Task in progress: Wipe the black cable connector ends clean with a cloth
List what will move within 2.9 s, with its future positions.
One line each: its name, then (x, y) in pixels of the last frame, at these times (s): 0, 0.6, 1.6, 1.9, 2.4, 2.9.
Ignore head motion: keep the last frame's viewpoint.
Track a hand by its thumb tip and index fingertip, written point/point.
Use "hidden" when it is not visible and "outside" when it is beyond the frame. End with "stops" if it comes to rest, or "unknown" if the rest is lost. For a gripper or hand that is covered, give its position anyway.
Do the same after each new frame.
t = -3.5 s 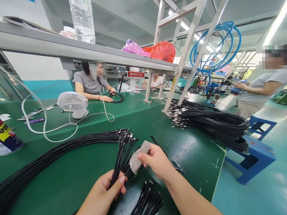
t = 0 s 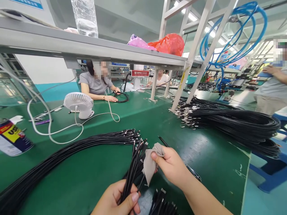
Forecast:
grey wiping cloth: (152, 162) (158, 150) (143, 170) stops
right hand: (149, 152)/(153, 163) (158, 143)/(158, 151) (139, 168)/(141, 175) (141, 171)/(143, 180) (140, 173)/(144, 181) (139, 171)/(141, 179)

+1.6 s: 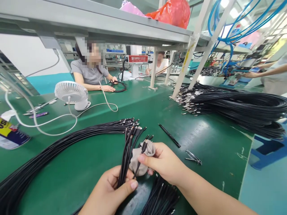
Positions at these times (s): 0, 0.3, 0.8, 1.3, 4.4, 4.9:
grey wiping cloth: (140, 158) (140, 160) (140, 160) (140, 160) (148, 140) hidden
right hand: (136, 157)/(139, 163) (137, 160)/(141, 168) (136, 162)/(142, 169) (136, 160)/(139, 167) (145, 137)/(150, 145) unknown

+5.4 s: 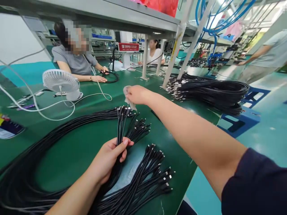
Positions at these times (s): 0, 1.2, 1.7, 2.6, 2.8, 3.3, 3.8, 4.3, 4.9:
grey wiping cloth: hidden (141, 112) (142, 124) (140, 125) (139, 125) (141, 120) (144, 125) (144, 124) (143, 122)
left hand: (133, 138)/(133, 141) (131, 142)/(132, 149) (131, 141)/(133, 145) (128, 137)/(128, 131) (131, 139)/(131, 136) (133, 137)/(132, 137) (133, 140)/(133, 138) (133, 140)/(134, 145) (134, 140)/(134, 144)

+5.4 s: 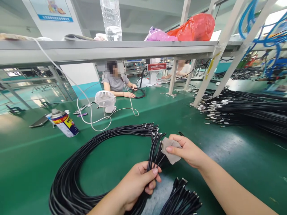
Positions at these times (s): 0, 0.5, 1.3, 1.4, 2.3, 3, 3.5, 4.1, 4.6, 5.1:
grey wiping cloth: (171, 150) (168, 149) (170, 154) (174, 151) (171, 146) (167, 142) (167, 143) (169, 146) (171, 153) (171, 155)
right hand: (166, 148)/(171, 148) (164, 145)/(166, 148) (165, 155)/(168, 154) (167, 153)/(171, 154) (170, 143)/(169, 141) (168, 136)/(172, 143) (168, 135)/(173, 143) (168, 140)/(166, 146) (166, 152)/(171, 151) (168, 151)/(175, 151)

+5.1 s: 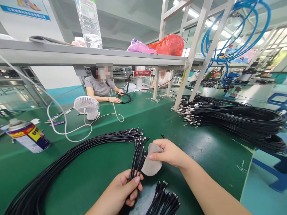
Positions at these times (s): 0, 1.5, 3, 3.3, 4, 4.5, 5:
grey wiping cloth: (152, 159) (152, 148) (156, 141) (153, 146) (148, 154) (151, 151) (151, 143)
left hand: (144, 174)/(142, 180) (143, 175)/(143, 180) (145, 176)/(140, 181) (143, 174)/(138, 177) (142, 176)/(140, 177) (142, 175)/(138, 177) (143, 174)/(136, 176)
right hand: (148, 156)/(155, 155) (150, 140)/(157, 148) (158, 138)/(158, 143) (156, 142)/(156, 149) (142, 156)/(146, 160) (148, 144)/(151, 152) (152, 140)/(159, 148)

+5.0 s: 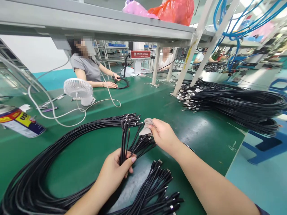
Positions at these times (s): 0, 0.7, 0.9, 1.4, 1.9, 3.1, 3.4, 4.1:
grey wiping cloth: (147, 127) (151, 130) (152, 130) (153, 129) (156, 118) (145, 141) (144, 140) (142, 140)
bundle of black cables: (124, 150) (124, 151) (124, 151) (126, 151) (129, 152) (130, 153) (129, 152) (127, 152)
left hand: (138, 155)/(132, 157) (138, 155)/(131, 157) (138, 155)/(132, 156) (138, 156)/(136, 150) (140, 159)/(140, 154) (142, 158)/(139, 166) (143, 162)/(133, 166) (142, 159)/(132, 163)
right hand: (149, 124)/(155, 131) (148, 126)/(148, 130) (149, 132)/(149, 133) (152, 130)/(150, 131) (155, 119)/(153, 120) (140, 141)/(142, 143) (141, 146)/(142, 143) (139, 144)/(141, 142)

